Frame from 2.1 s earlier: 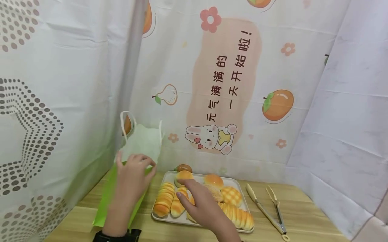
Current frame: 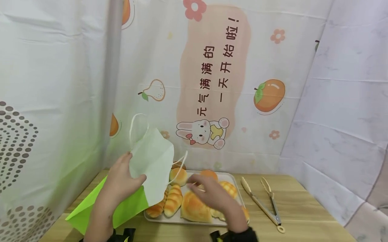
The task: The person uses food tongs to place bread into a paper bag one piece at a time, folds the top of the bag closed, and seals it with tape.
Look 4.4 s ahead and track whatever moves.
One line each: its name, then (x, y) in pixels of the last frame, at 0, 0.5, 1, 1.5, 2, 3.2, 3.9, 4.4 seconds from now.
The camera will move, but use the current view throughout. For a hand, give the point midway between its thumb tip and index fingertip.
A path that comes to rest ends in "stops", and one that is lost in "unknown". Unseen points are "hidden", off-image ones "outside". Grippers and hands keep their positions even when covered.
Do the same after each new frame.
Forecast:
food tongs with cream tips: (265, 203) (262, 197) (259, 192) (256, 187) (249, 209) (244, 191) stops
long ridged spiral bread: (243, 213) (243, 213) (243, 213) (243, 213) (243, 213) (221, 179) stops
left hand: (140, 166) (137, 163) (135, 161) (133, 160) (133, 160) (134, 161) (133, 159) (132, 159)

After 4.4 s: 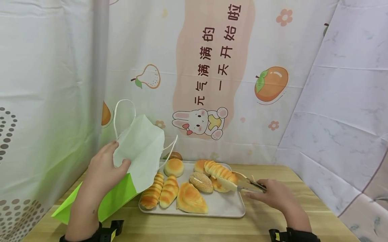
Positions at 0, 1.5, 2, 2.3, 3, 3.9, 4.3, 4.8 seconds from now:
green paper bag: (121, 176) (122, 180) (121, 181) (118, 178) (119, 178) (112, 177) (111, 177) (108, 174)
food tongs with cream tips: (244, 186) (238, 160) (209, 154) (193, 154) (155, 168) (142, 177) (141, 177) (155, 155)
long ridged spiral bread: (221, 173) (214, 139) (178, 135) (160, 139) (137, 167) hidden hidden hidden
left hand: (124, 153) (133, 162) (134, 161) (132, 161) (135, 156) (121, 149) (119, 148) (110, 146)
right hand: (255, 192) (250, 168) (221, 162) (202, 163) (167, 179) (144, 186) (144, 186) (166, 160)

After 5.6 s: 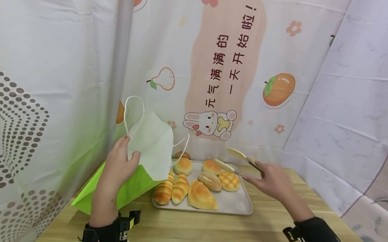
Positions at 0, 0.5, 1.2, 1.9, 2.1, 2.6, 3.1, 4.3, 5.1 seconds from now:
food tongs with cream tips: (243, 166) (255, 190) (255, 193) (259, 191) (258, 189) (251, 177) (239, 162) (191, 148) (154, 153)
crosshatched pineapple bun: (229, 181) (229, 181) (229, 181) (234, 175) (232, 172) (225, 160) (211, 145) (160, 140) (146, 154)
left hand: (134, 144) (137, 144) (137, 144) (138, 144) (138, 144) (138, 144) (139, 144) (139, 145) (143, 147)
right hand: (253, 176) (266, 197) (264, 201) (270, 197) (269, 195) (262, 183) (250, 168) (198, 152) (161, 153)

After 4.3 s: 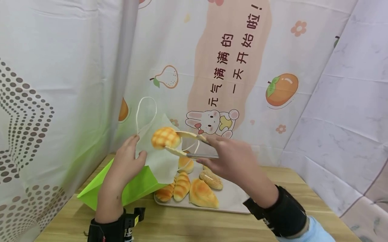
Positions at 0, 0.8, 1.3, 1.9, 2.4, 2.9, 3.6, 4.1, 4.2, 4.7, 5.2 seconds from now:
green paper bag: (139, 168) (137, 173) (134, 171) (133, 169) (133, 172) stops
food tongs with cream tips: (195, 147) (157, 151) (155, 157) (158, 154) (160, 145) (200, 125) (238, 182) (235, 189) (234, 189) (231, 189) (236, 188)
crosshatched pineapple bun: (166, 138) (150, 152) (151, 154) (149, 156) (148, 161) stops
right hand: (202, 151) (164, 151) (164, 154) (166, 154) (170, 148) (209, 129) (250, 187) (244, 196) (243, 195) (240, 195) (246, 194)

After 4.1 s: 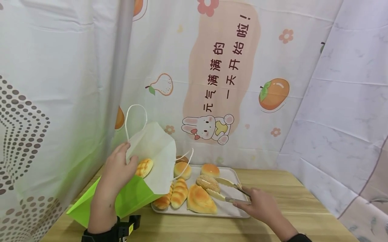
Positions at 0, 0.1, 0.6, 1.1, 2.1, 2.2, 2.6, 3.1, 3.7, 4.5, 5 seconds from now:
food tongs with cream tips: (232, 193) (231, 193) (228, 193) (233, 192) (240, 181) (240, 180) (238, 166) (227, 154) (189, 151) (158, 170) (155, 173)
oval cream-filled bread: (208, 184) (208, 184) (208, 184) (212, 182) (215, 170) (214, 168) (213, 153) (201, 142) (162, 145) (144, 172) (144, 177)
right hand: (241, 199) (240, 199) (237, 199) (243, 197) (250, 187) (249, 185) (250, 172) (239, 159) (199, 155) (166, 175) (164, 180)

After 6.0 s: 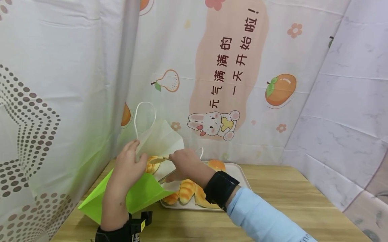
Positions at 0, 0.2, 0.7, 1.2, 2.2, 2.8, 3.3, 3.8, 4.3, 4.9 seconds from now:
food tongs with cream tips: (164, 168) (167, 167) (180, 154) (215, 140) (233, 178) (235, 182) (232, 181) (235, 181) (238, 173) (234, 162)
round golden bun: (216, 166) (216, 166) (216, 166) (216, 166) (216, 166) (222, 172) (223, 172) (224, 172) (224, 164) (218, 151)
right hand: (173, 176) (176, 173) (191, 157) (224, 146) (242, 187) (244, 191) (240, 188) (243, 185) (247, 178) (245, 171)

